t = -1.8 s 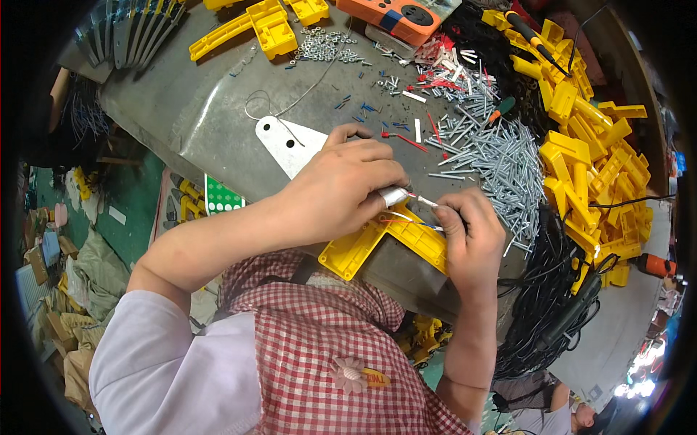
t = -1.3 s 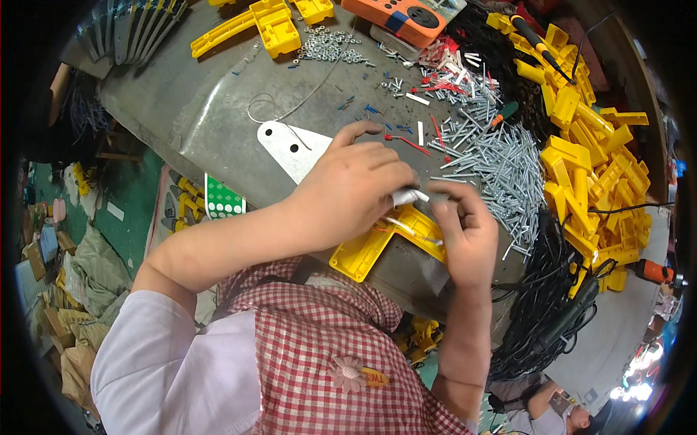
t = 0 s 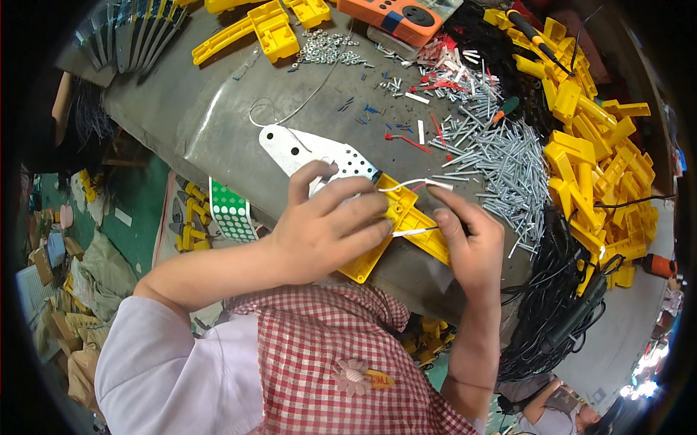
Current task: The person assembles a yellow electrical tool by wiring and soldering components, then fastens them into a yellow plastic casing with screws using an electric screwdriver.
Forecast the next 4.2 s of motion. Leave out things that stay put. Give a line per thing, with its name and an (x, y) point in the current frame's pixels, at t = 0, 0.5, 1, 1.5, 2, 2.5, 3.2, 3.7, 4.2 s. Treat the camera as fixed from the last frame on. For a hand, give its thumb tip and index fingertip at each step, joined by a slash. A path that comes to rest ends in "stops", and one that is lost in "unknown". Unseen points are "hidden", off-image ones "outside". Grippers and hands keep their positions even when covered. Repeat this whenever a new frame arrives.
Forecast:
yellow tool body with metal heating plate: (370, 179) (379, 186) (368, 199) (358, 189) (363, 189) (291, 125) (360, 184) (359, 202) (358, 190)
small green and orange screwdriver: (504, 110) (509, 109) (544, 131) (519, 283) (466, 224) (501, 181) (524, 149) stops
black power cord: (510, 291) (510, 291) (510, 291) (510, 291) (510, 291) (510, 291) (510, 291) (477, 267) (476, 268)
left hand: (366, 236)/(377, 227) (370, 226)/(381, 218) (385, 217)/(413, 200) (362, 254)/(388, 232) (368, 268)/(390, 234) (460, 245)/(469, 223) (420, 256)/(456, 202) (372, 269)/(429, 257) (368, 255)/(396, 235)
right hand: (428, 214)/(434, 197) (502, 105)/(518, 102) (547, 121)/(554, 104) (556, 286)/(516, 288) (541, 205)/(471, 231) (453, 201)/(425, 237) (489, 271)/(515, 233) (463, 278)/(472, 267) (443, 255)/(449, 231)

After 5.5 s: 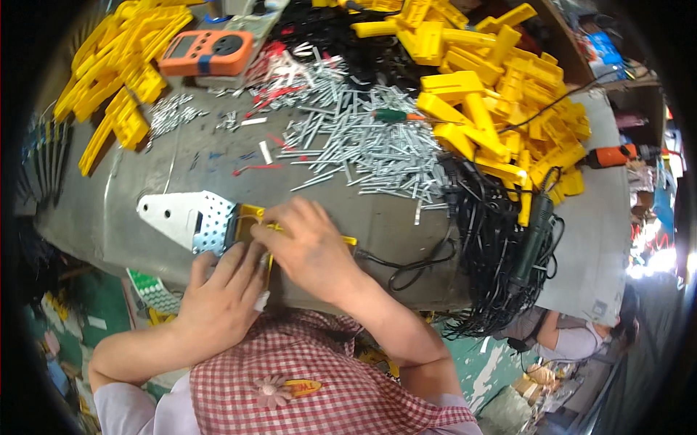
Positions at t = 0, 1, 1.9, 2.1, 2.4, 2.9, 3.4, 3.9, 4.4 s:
yellow tool body with metal heating plate: (231, 226) (251, 220) (255, 222) (169, 206) (205, 226) (237, 226) (237, 226) (237, 226) (236, 214)
yellow casing cover: hidden (326, 172) (277, 251) (265, 239) (234, 236) (242, 244) (242, 244) (242, 244) (236, 248)
small silver screws: hidden hidden hidden hidden hidden (254, 130) (272, 304) (261, 306) (279, 244)
left hand: (253, 306)/(257, 267) (260, 305)/(270, 257) (244, 326)/(251, 288) (245, 267)/(236, 210) (251, 253)/(233, 194) (219, 121)/(224, 106) (211, 271)/(211, 243) (228, 312)/(223, 292) (216, 322)/(219, 315)
right hand: (278, 242)/(265, 225) (371, 190)/(370, 154) (306, 253)/(316, 211) (296, 237)/(295, 193) (282, 217)/(274, 184) (262, 135)/(259, 124) (270, 312)/(268, 295) (263, 310)/(257, 297) (272, 254)/(268, 239)

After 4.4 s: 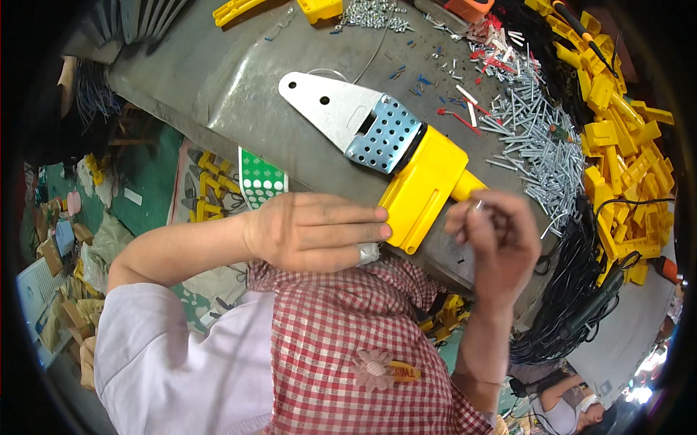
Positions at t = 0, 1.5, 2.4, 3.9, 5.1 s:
yellow tool body with metal heating plate: (403, 146) (368, 176) (359, 151) (357, 138) (380, 171)
yellow casing cover: (428, 185) (406, 202) (418, 163) (412, 213) (419, 175)
small silver screws: (478, 206) (489, 232) hidden hidden hidden
left hand: (350, 253)/(358, 247) (498, 203)/(522, 190) (474, 223)/(501, 198) (444, 180)/(487, 185) (458, 250)/(479, 219)
right hand: (463, 210)/(468, 195) (481, 239)/(495, 238) (520, 179)/(527, 170) (442, 237)/(453, 225) (603, 316)/(629, 243)

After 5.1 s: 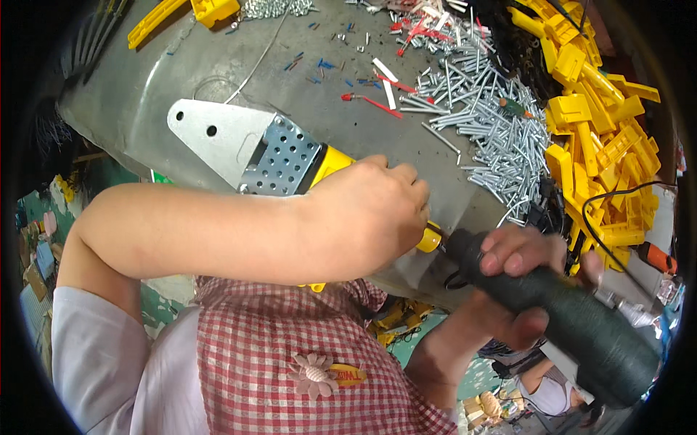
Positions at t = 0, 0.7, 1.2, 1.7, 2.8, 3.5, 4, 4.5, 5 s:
yellow tool body with metal heating plate: (305, 166) (314, 155) (366, 142) (367, 174) (352, 148) (368, 192) (367, 194) (369, 218) (365, 205)
yellow casing cover: (335, 169) (342, 160) (389, 147) (403, 204) (392, 199) (366, 268) (375, 269) (394, 247) (389, 243)
dark green electric screwdriver: (555, 310) (549, 328) (549, 366) (516, 371) (468, 387) (563, 308) (561, 310) (551, 291) (510, 281)
left hand: (385, 247)/(410, 210) (389, 235)/(409, 207) (429, 214)/(441, 198) (358, 209)/(434, 169) (348, 196)/(415, 171) (354, 242)/(401, 243) (353, 247)/(403, 240) (348, 239)/(413, 183) (344, 239)/(380, 169)
right hand: (552, 343)/(599, 238) (515, 388)/(570, 268) (506, 373)/(586, 263) (441, 413)/(561, 303) (393, 414)/(487, 333) (497, 329)/(573, 180) (526, 374)/(603, 221) (588, 335)/(602, 268) (553, 298)/(551, 269)

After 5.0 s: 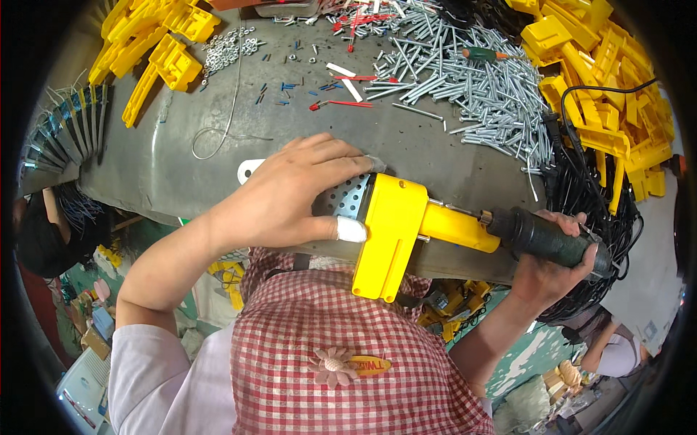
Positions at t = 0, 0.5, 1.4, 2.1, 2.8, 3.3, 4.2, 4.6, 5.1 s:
dark green electric screwdriver: (547, 239) (543, 235) (550, 232) (460, 267) (535, 231) (534, 226) (524, 233) (533, 237) (533, 226)
left hand: (350, 238)/(366, 163) (348, 236)/(363, 166) (342, 238)/(363, 168) (344, 234)/(360, 163) (351, 237)/(359, 173) (349, 220)/(375, 159) (331, 189)/(321, 175) (337, 187)/(326, 174) (335, 189)/(349, 173)
right hand: (593, 246)/(584, 214) (591, 241)/(581, 208) (597, 245)/(587, 208) (537, 278)/(514, 212) (589, 241)/(581, 206) (580, 235)/(570, 202) (574, 241)/(564, 206) (578, 247)/(570, 217) (584, 231)/(572, 205)

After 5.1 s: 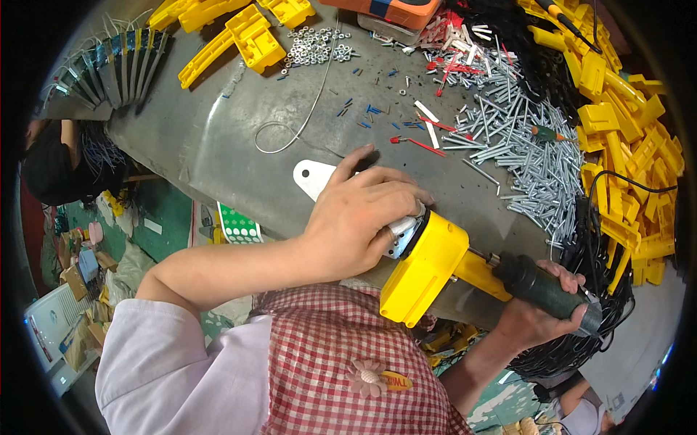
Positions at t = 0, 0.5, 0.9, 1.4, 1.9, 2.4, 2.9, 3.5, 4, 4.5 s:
yellow tool body with metal heating plate: (411, 234) (412, 229) (405, 231) (412, 229) (405, 217) (405, 225) (403, 225) (405, 228) (402, 224) (392, 221)
yellow casing cover: (431, 263) (432, 260) (427, 266) (435, 262) (429, 249) (429, 259) (429, 257) (429, 259) (425, 257) (420, 252)
dark green electric screwdriver: (544, 291) (550, 289) (538, 324) (537, 318) (530, 309) (527, 313) (528, 310) (532, 313) (533, 312) (542, 308)
left hand: (394, 220)/(413, 211) (403, 216)/(402, 206) (385, 262)/(390, 224) (399, 255)/(427, 187) (395, 127)/(407, 113) (363, 246)/(371, 237) (370, 237)/(369, 231) (371, 249)/(384, 234) (380, 248)/(379, 237) (365, 245)/(372, 218)
right hand: (584, 306)/(581, 281) (589, 308)/(587, 276) (577, 343)/(582, 305) (567, 335)/(571, 302) (566, 327)/(568, 293) (565, 330)/(568, 297) (569, 327)/(571, 296) (566, 332)/(569, 303) (568, 330)/(568, 302) (595, 327)/(589, 286)

